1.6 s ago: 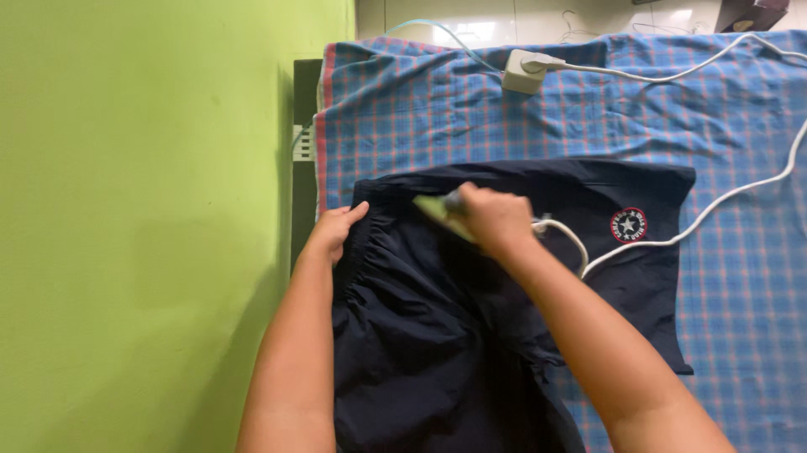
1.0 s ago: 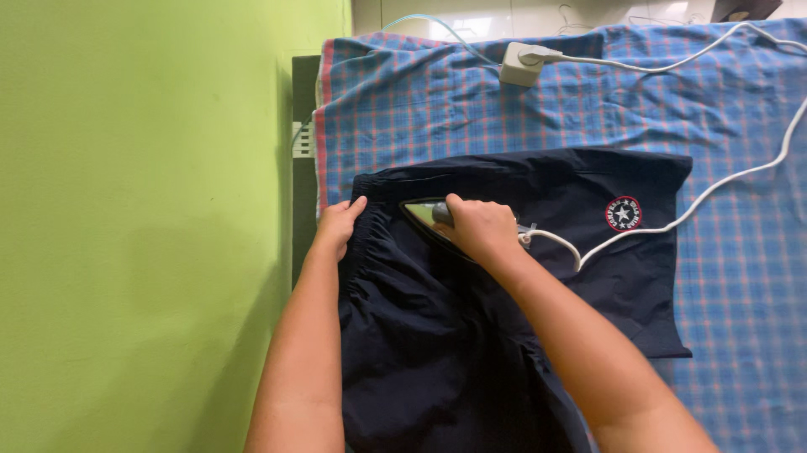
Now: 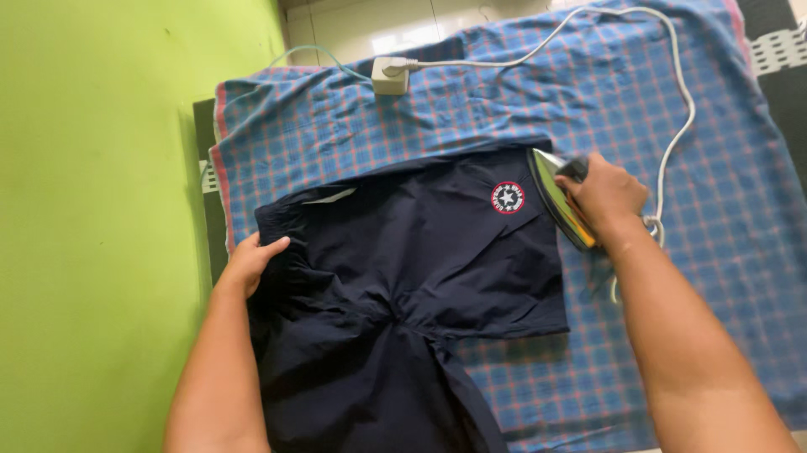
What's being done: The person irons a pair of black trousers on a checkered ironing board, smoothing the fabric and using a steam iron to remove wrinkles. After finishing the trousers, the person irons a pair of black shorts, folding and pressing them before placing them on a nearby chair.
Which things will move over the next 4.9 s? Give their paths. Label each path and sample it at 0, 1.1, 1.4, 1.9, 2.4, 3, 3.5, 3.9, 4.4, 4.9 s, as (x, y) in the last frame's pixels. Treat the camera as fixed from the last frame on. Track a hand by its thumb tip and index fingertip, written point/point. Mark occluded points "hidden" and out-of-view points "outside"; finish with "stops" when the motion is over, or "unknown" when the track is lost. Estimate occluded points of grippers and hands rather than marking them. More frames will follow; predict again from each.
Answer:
black shorts: (391, 296) outside outside outside (495, 437) (448, 444) (375, 399) (358, 435) outside (493, 412)
corded clothes iron: (577, 201) outside stops
left hand: (287, 240)/(286, 233) outside/(527, 371) (438, 361)/(388, 323) outside/(316, 400) (411, 219)/(338, 165) (314, 353)/(208, 257) unknown
right hand: (555, 178)/(588, 172) outside unknown

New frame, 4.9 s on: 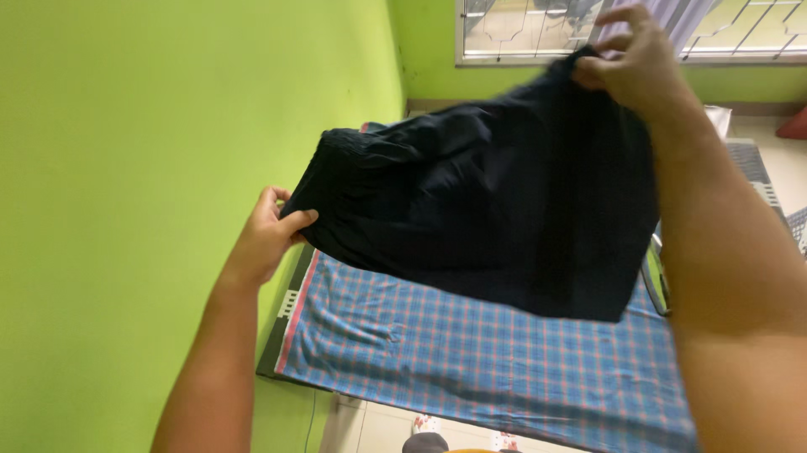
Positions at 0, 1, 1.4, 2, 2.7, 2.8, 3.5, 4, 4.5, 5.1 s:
black shorts: (492, 201) (430, 219) (425, 216) (428, 221) (461, 203) (470, 167) (451, 251) (455, 231) (464, 219) (465, 213)
left hand: (309, 211)/(297, 199) (335, 289)/(332, 297) (329, 294)/(326, 292) (328, 293)/(325, 297) (303, 187)/(294, 189) (294, 166)/(279, 161) (332, 277)/(315, 255) (461, 270)/(463, 239) (458, 225)/(453, 208) (459, 175)/(464, 165)
right hand: (581, 67)/(601, 27) (534, 220)/(545, 224) (507, 171)/(510, 161) (525, 229)/(544, 219) (599, 156)/(605, 157) (634, 131)/(644, 125) (560, 287)/(573, 281) (476, 229)/(470, 208) (512, 165)/(519, 147) (507, 166)/(514, 158)

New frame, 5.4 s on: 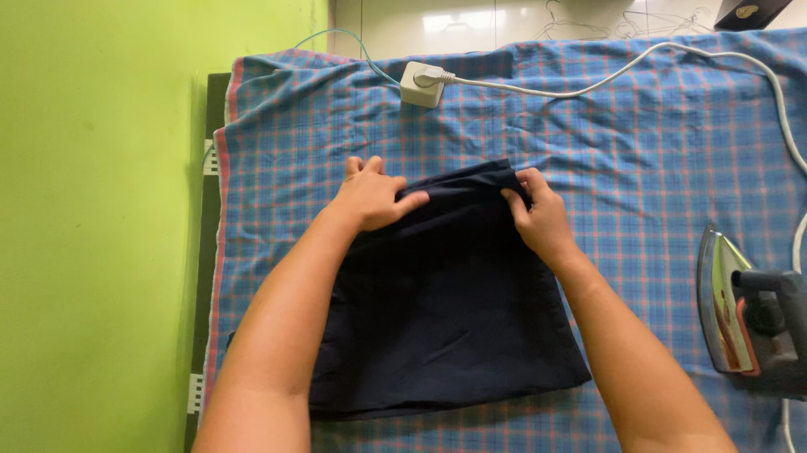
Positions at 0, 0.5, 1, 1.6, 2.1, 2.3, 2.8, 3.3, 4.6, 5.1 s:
black shorts: (429, 302) (407, 297) (409, 299) (421, 294) (423, 296) (410, 306) stops
corded clothes iron: (750, 315) (750, 315) (750, 315) (750, 315) (750, 315) (750, 315) (750, 315) (750, 315) (660, 274) (461, 274)
left hand: (422, 199)/(400, 193) (392, 175)/(389, 174) (420, 213)/(432, 188) (455, 273)/(448, 232) (454, 271)/(448, 230) (456, 271)/(439, 224) (457, 271)/(428, 224) (392, 209)/(374, 172) (410, 298)/(400, 271) (397, 303)/(384, 271)
right hand: (504, 193)/(510, 186) (441, 200)/(432, 188) (501, 206)/(517, 172) (504, 159)/(490, 140) (505, 153)/(501, 138) (447, 212)/(438, 196) (464, 225)/(467, 190) (479, 205)/(497, 172) (652, 267)/(673, 254) (446, 270)/(454, 260)

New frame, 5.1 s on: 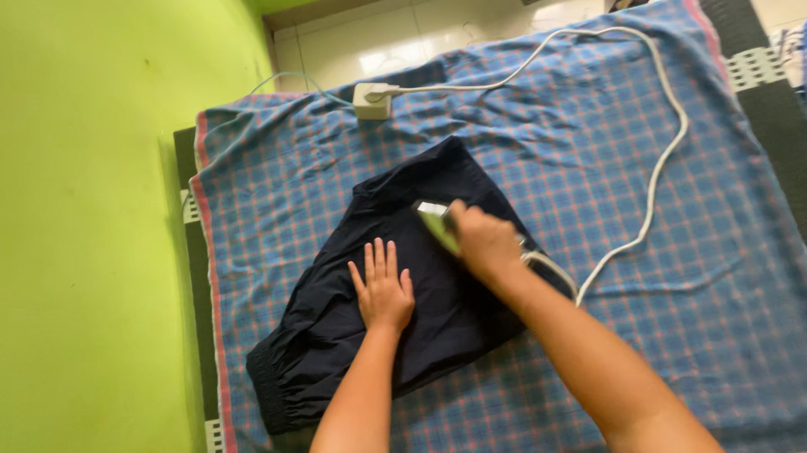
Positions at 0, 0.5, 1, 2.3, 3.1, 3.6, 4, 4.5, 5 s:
black shorts: (403, 283) (403, 283) (403, 283) (403, 283) (450, 263) (461, 259) (458, 265) (452, 261) (438, 266)
corded clothes iron: (464, 234) (454, 210) (452, 219) (548, 312) (427, 416) (348, 405) (408, 345) (326, 414) (510, 304)
left hand: (406, 272)/(388, 242) (405, 271)/(389, 240) (407, 271)/(388, 240) (376, 311)/(358, 285) (311, 364)/(284, 365) (314, 359)/(307, 356) (311, 361)/(303, 356) (302, 357)/(298, 353) (294, 354)/(286, 355)
right hand: (451, 227)/(458, 216) (457, 221)/(469, 185) (451, 205)/(473, 189) (523, 255)/(548, 243) (443, 360)/(458, 333) (383, 360)/(390, 337) (428, 286)/(442, 260) (348, 378)/(357, 347) (512, 244)/(547, 232)

